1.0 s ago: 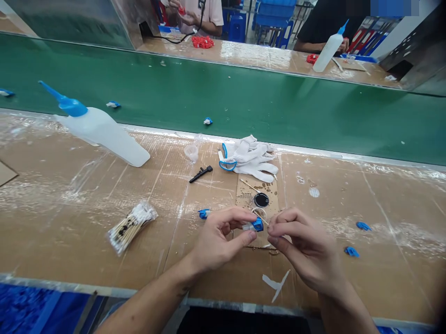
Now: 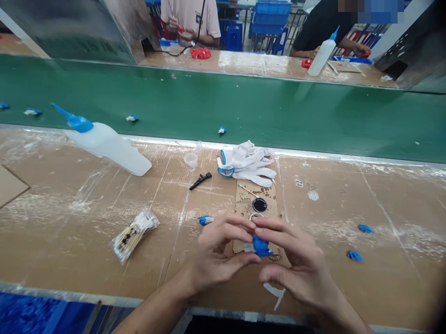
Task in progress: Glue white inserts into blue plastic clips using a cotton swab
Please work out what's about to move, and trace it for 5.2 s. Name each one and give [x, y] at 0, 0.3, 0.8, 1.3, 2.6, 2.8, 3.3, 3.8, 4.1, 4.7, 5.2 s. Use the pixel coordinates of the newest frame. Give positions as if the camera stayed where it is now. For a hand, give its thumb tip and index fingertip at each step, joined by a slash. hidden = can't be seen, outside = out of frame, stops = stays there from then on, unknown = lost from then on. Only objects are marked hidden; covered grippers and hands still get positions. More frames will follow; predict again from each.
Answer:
blue clip with white insert: [258, 247] [321, 254] hidden hidden hidden hidden hidden hidden hidden hidden hidden
small blue plastic cover: [262, 244] [330, 255] hidden hidden hidden hidden hidden hidden hidden hidden hidden
blue clip with white insert: [222, 131] [222, 131] [242, 133] [229, 167] [246, 223] [250, 227] [251, 229] [251, 231] [251, 231] [248, 229] [247, 232]
wooden cotton swab: [263, 226] [263, 226] [263, 226] [263, 226] [276, 218] [276, 223] [268, 229] [265, 232] [266, 232] [265, 225] [265, 225]
left hand: [264, 265]/[259, 249] [278, 214]/[281, 211] [262, 122]/[256, 123] [232, 169]/[229, 160] [249, 230]/[249, 220] [253, 233]/[254, 224] [257, 238]/[254, 228] [257, 239]/[254, 230] [258, 239]/[255, 230] [248, 238]/[247, 225] [250, 237]/[256, 229]
right hand: [257, 270]/[253, 236] [315, 259]/[322, 245] unknown

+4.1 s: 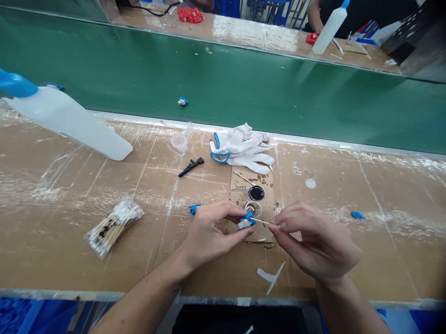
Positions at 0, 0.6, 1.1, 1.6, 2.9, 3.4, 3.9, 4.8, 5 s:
blue clip with white insert: [247, 221] [249, 219] [260, 227] [261, 232] hidden hidden hidden hidden hidden
small blue plastic cover: [358, 215] [358, 215] [357, 214] [265, 238] hidden hidden hidden hidden hidden
blue clip with white insert: [183, 102] [183, 102] [183, 102] [183, 102] hidden [240, 102] [219, 189] [231, 209] [233, 213]
wooden cotton swab: [264, 223] [261, 213] [261, 213] [261, 213] [261, 213] [261, 213] [261, 213] [270, 205] [270, 205]
left hand: [254, 229]/[251, 219] [244, 228]/[243, 215] [246, 227]/[253, 220] [259, 245]/[261, 222] [257, 95]/[255, 91] [252, 101]/[248, 97] [223, 197]/[226, 186] [232, 217]/[234, 203] [234, 218]/[238, 209]
right hand: [274, 227]/[276, 235] [271, 220]/[268, 211] [363, 216]/[357, 214] [271, 242]/[267, 246] unknown

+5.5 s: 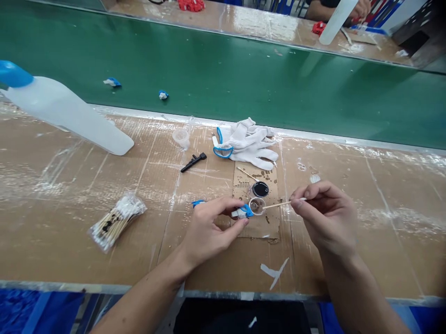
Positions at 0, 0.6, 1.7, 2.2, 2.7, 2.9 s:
small blue plastic cover: [352, 238] [352, 238] [352, 238] [349, 238] [325, 261] [310, 255]
blue clip with white insert: [243, 212] [246, 216] [242, 213] [236, 213] [289, 251] [282, 246]
wooden cotton swab: [281, 204] [270, 213] [262, 209] [266, 210] stops
left hand: [245, 218]/[247, 208] [250, 221]/[248, 213] [242, 218]/[245, 210] [241, 220]/[244, 211] [286, 260]/[293, 246] [282, 260]/[285, 244]
right hand: [289, 200]/[304, 202] [279, 211]/[294, 217] [271, 216]/[269, 216] [356, 237]/[350, 238] [304, 262]/[314, 260] [306, 256]/[306, 252]

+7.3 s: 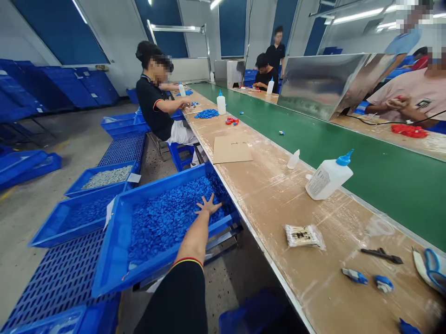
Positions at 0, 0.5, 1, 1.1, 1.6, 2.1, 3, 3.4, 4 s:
blue clip with white insert: [408, 328] [408, 328] [408, 328] [408, 328] [408, 328] [408, 328] outside outside outside
handful of blue plastic covers: hidden [201, 197] [198, 235] [245, 282] outside outside outside stops
left hand: [217, 204]/[212, 199] [211, 197]/[207, 195] [212, 231]/[204, 232] [278, 302]/[263, 287] unknown

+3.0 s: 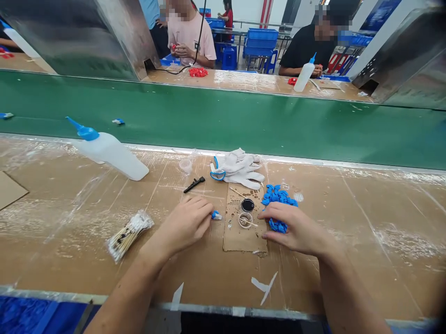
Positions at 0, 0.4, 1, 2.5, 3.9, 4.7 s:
blue clip with white insert: [215, 215] [216, 204] [211, 195] [244, 224] [230, 212] [234, 213]
left hand: [209, 213]/[210, 221] [213, 201]/[212, 199] [218, 199]/[209, 191] [247, 228]/[244, 219] [237, 219]/[233, 207] [239, 222]/[236, 210]
right hand: [261, 230]/[258, 223] [251, 218]/[245, 225] [254, 214]/[256, 219] [263, 216]/[266, 218] [271, 195]/[266, 194] [277, 196]/[276, 197]

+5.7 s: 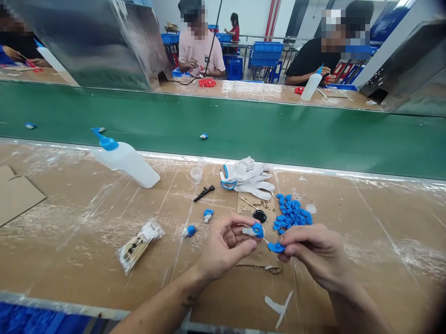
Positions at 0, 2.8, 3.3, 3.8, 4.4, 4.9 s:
wooden cotton swab: [266, 240] [266, 240] [266, 240] [266, 240] [257, 233] hidden
blue clip with white insert: [203, 136] [203, 136] [203, 136] [280, 128] [229, 198] [221, 212]
right hand: [281, 247]/[279, 253] outside unknown

